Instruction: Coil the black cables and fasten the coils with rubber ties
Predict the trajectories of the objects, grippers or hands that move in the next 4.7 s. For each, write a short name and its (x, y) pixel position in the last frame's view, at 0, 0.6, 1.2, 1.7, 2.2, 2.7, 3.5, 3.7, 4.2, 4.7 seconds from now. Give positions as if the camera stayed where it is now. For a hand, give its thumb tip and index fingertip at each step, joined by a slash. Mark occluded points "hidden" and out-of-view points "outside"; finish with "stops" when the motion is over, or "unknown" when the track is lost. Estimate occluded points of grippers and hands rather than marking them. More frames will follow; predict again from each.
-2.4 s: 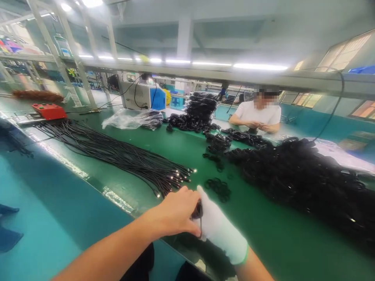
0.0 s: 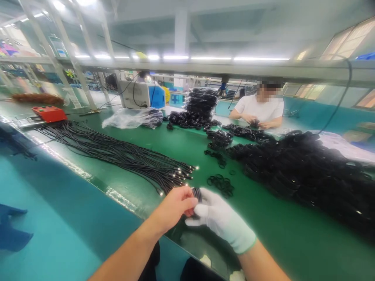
black cable: (196, 197) (195, 201) (198, 203) (195, 198) (199, 195) (241, 184) (242, 169) (233, 143) (203, 136) hidden
left hand: (199, 201)/(194, 205) (186, 195)/(197, 193) (190, 195)/(199, 183) (189, 196)/(197, 184) (186, 177)/(188, 173) (183, 179)/(184, 175) (184, 182)/(184, 183) (184, 183)/(185, 184) unknown
right hand: (197, 209)/(190, 193) (193, 218)/(187, 194) (205, 198)/(185, 204) (190, 214)/(189, 202) (200, 200)/(194, 189) (239, 190)/(236, 177) (243, 176)/(243, 161) (233, 143)/(236, 137) (201, 140)/(203, 135) (193, 149)/(195, 145)

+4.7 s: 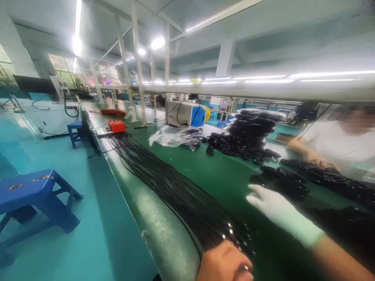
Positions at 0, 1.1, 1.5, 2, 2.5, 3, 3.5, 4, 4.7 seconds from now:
black cable: hidden hidden hidden (178, 147) (173, 166) (188, 203) outside outside outside
left hand: (248, 275)/(249, 269) (179, 167)/(180, 161) (194, 189)/(196, 182) (179, 151)/(177, 150) (170, 167)/(169, 167) (182, 199)/(185, 199) outside outside unknown
right hand: (251, 196)/(252, 188) (214, 271)/(219, 234) (188, 262)/(191, 226) (223, 275)/outside (199, 229)/(199, 229) (250, 265)/(239, 260) outside outside outside

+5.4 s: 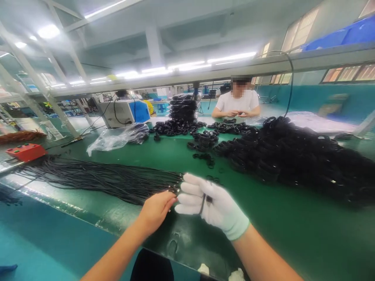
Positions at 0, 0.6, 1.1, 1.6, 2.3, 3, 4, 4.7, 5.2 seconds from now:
black cable: (203, 205) (190, 231) (194, 204) (192, 213) (179, 240) (191, 207) (182, 241) (178, 222) (176, 228)
left hand: (175, 203)/(179, 208) (187, 202)/(186, 205) (182, 223)/(181, 230) (173, 196)/(175, 206) (174, 224)/(172, 221) (173, 224)/(176, 231) (175, 223)/(171, 224) (171, 211)/(176, 210) (174, 223)/(176, 219)
right hand: (203, 181)/(193, 182) (189, 222)/(163, 224) (189, 192)/(181, 189) (191, 204)/(176, 199) (174, 231)/(163, 235) (189, 190)/(181, 183) (176, 231)/(165, 241) (172, 227)/(163, 232) (170, 246)/(164, 264)

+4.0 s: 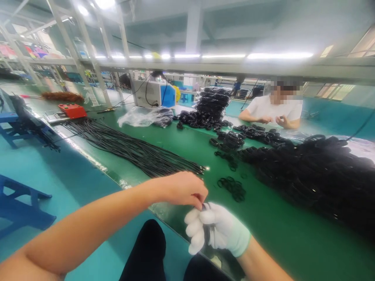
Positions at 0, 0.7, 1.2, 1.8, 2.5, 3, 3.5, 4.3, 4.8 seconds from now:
black cable: (207, 226) (205, 209) (203, 214) (210, 217) (209, 217) (207, 206) (206, 209) (205, 209) (210, 202)
left hand: (201, 209)/(197, 208) (197, 196)/(200, 197) (197, 208)/(201, 205) (201, 210)/(212, 212) (202, 208)/(213, 208) (199, 200)/(210, 202) (199, 199)/(200, 197) (197, 192)/(209, 193) (199, 204)/(204, 198)
right hand: (203, 216)/(189, 221) (201, 211)/(190, 213) (201, 228)/(193, 240) (208, 233)/(204, 253) (231, 202)/(209, 207) (200, 224)/(193, 203) (200, 211)/(190, 206) (195, 215)/(191, 215) (207, 197)/(197, 195)

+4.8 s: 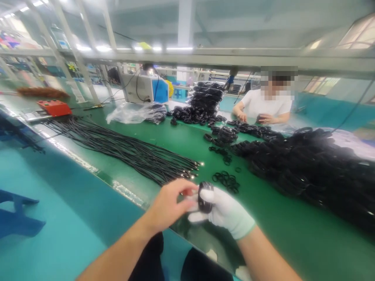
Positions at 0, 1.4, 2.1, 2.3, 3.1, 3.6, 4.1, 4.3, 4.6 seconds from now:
black cable: (205, 197) (223, 184) (225, 192) (220, 189) (209, 196) (220, 198) (221, 191) (212, 191) (210, 191)
left hand: (194, 200)/(198, 194) (212, 170)/(210, 174) (203, 182)/(201, 191) (197, 197)/(199, 201) (210, 216)/(212, 195) (198, 200)/(200, 208) (208, 180)/(217, 172) (210, 183)/(221, 178) (208, 182)/(214, 177)
right hand: (201, 193)/(191, 191) (217, 183)/(213, 177) (228, 206)/(214, 190) (216, 204)/(208, 186) unknown

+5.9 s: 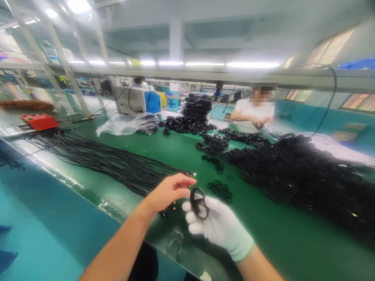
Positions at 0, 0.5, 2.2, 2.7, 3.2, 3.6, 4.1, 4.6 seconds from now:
black cable: (199, 204) (194, 202) (215, 142) hidden hidden hidden hidden hidden
black cable: hidden hidden hidden (136, 171) (160, 169) (199, 210) (214, 184) (214, 241)
left hand: (191, 196)/(198, 186) (183, 176)/(186, 171) (185, 191)/(188, 191) (128, 174)/(130, 176) (148, 163)/(158, 161) (197, 200)/(198, 209) (183, 189)/(186, 191) unknown
right hand: (204, 199)/(189, 201) (197, 206)/(190, 196) (220, 145)/(220, 141) (169, 215)/(169, 197) (208, 181)/(189, 181) (192, 218)/(174, 236) (255, 176)/(243, 175) (225, 180)/(214, 179)

